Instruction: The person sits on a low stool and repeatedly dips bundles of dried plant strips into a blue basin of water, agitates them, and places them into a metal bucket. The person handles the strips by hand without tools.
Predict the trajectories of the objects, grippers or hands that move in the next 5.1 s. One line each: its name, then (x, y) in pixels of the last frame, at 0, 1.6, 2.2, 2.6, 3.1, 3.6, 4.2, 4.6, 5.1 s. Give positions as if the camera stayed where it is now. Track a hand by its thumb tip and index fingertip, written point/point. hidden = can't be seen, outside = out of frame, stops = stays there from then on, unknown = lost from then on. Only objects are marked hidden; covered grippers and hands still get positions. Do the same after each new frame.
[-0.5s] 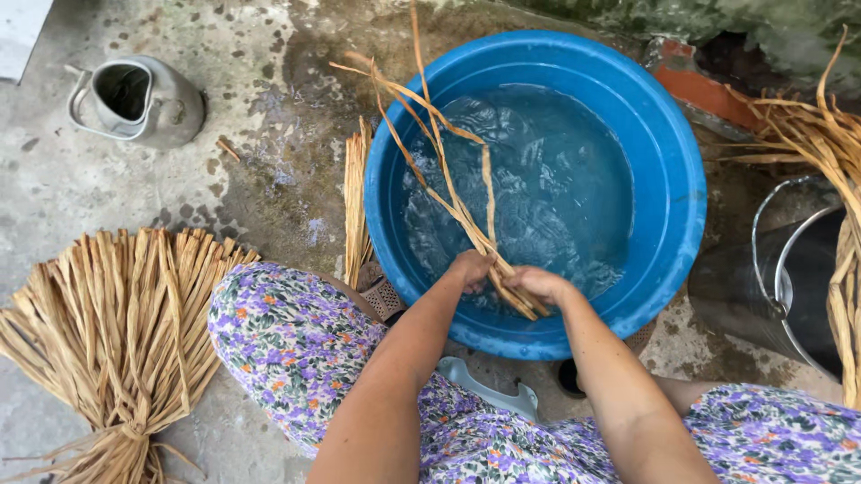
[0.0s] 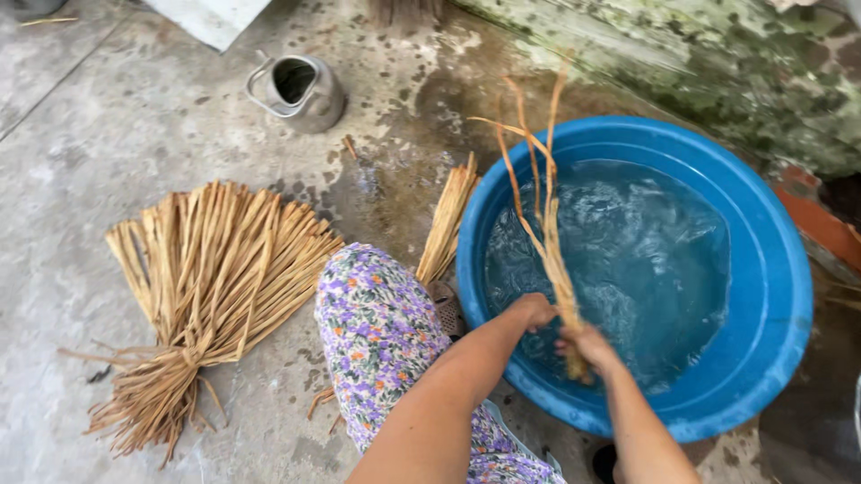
small bunch of dried plant strips: (552, 249) (614, 263) (608, 262) (578, 198) (618, 297) (554, 187) (589, 238) (565, 235) (600, 227)
left hand: (570, 315)/(548, 327) (549, 250)/(547, 249) (593, 328)/(578, 318) (491, 208)/(498, 206) (553, 355)/(533, 354) (495, 234)/(501, 242) (505, 221)/(507, 227) (530, 333)/(522, 324) (551, 251)/(548, 249)
right hand: (553, 322)/(550, 325) (721, 279)/(684, 293) (602, 253)/(593, 250) (712, 298)/(677, 299) (605, 284)/(600, 279) (598, 253)/(570, 254) (711, 322)/(684, 320) (538, 270)/(538, 265) (612, 309)/(613, 298)

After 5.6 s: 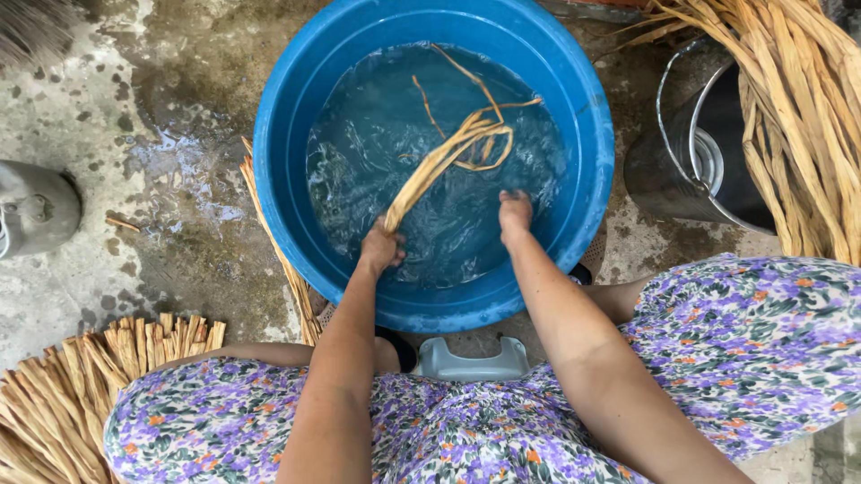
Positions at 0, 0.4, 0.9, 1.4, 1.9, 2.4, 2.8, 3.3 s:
small bunch of dried plant strips: (448, 151) (459, 155) (418, 141) (463, 200) (381, 147) (395, 113) (427, 144) (432, 130)
left hand: (403, 223)/(405, 217) (465, 227)/(461, 243) (364, 207)/(376, 209) (400, 247)/(394, 276) (411, 215)/(408, 228) (338, 182)/(353, 183) (416, 245)/(403, 249) (441, 223)/(445, 234)
right hand: (493, 175)/(501, 179) (425, 179)/(428, 184) (469, 121)/(440, 148) (530, 131)/(518, 133) (366, 190)/(364, 188) (524, 137)/(521, 143) (410, 241)/(410, 218) (407, 204)/(424, 206)

